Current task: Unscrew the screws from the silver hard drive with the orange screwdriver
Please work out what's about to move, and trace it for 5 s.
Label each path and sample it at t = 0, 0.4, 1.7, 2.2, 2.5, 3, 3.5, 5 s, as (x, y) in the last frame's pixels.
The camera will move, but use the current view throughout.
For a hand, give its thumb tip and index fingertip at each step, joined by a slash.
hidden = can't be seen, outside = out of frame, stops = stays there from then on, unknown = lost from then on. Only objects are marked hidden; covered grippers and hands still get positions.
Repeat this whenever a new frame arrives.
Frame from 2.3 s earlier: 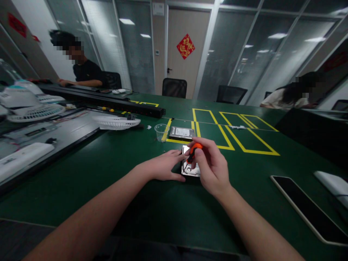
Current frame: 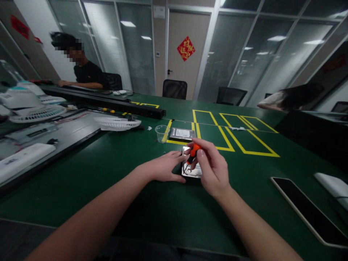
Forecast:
right hand: (199, 153)/(192, 140) (192, 155)/(193, 143) (200, 152)/(193, 140) (192, 155)/(193, 144) (199, 154)/(192, 141) (193, 155)/(195, 144) (198, 154)/(193, 141) (194, 155)/(192, 142)

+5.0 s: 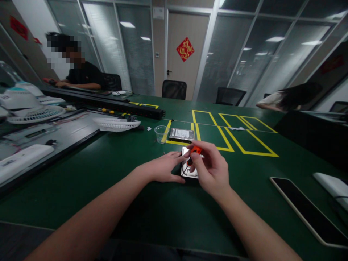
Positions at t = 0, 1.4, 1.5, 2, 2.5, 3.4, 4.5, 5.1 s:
right hand: (193, 155)/(191, 143) (199, 154)/(191, 141) (198, 154)/(191, 141) (192, 154)/(193, 145) (201, 153)/(191, 142) (199, 154)/(191, 142) (192, 156)/(193, 148) (189, 157)/(187, 143)

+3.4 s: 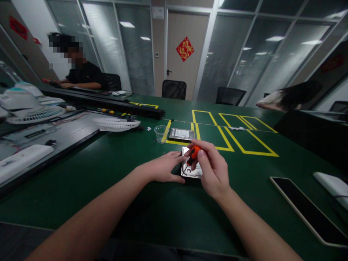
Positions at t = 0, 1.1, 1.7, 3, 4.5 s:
right hand: (199, 154)/(191, 142) (192, 156)/(192, 148) (189, 157)/(187, 143) (192, 157)/(190, 146) (192, 155)/(192, 145)

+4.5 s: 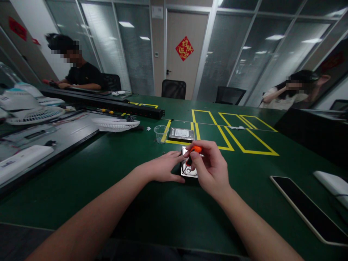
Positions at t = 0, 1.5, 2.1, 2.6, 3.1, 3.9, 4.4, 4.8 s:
right hand: (192, 154)/(191, 144) (198, 152)/(189, 143) (194, 154)/(189, 144) (198, 153)/(190, 143) (191, 157)/(188, 147) (191, 155)/(189, 144) (194, 154)/(192, 144) (199, 153)/(190, 142)

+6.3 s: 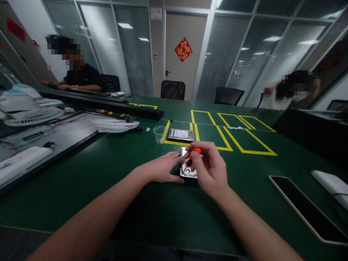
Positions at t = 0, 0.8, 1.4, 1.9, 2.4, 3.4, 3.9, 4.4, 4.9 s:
right hand: (193, 154)/(190, 147) (190, 154)/(190, 146) (198, 153)/(189, 143) (194, 154)/(190, 145) (188, 160)/(187, 151) (197, 154)/(187, 144) (191, 156)/(189, 145) (196, 154)/(188, 144) (190, 156)/(190, 146)

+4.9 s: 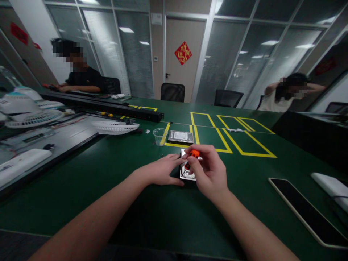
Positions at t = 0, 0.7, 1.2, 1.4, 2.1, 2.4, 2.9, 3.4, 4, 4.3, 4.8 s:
right hand: (190, 158)/(190, 148) (191, 158)/(189, 147) (190, 159)/(187, 146) (196, 158)/(188, 145) (190, 159)/(187, 147) (190, 159)/(188, 147) (188, 158)/(191, 149) (197, 156)/(188, 147) (191, 157)/(190, 148) (190, 158)/(190, 150) (187, 161)/(188, 152)

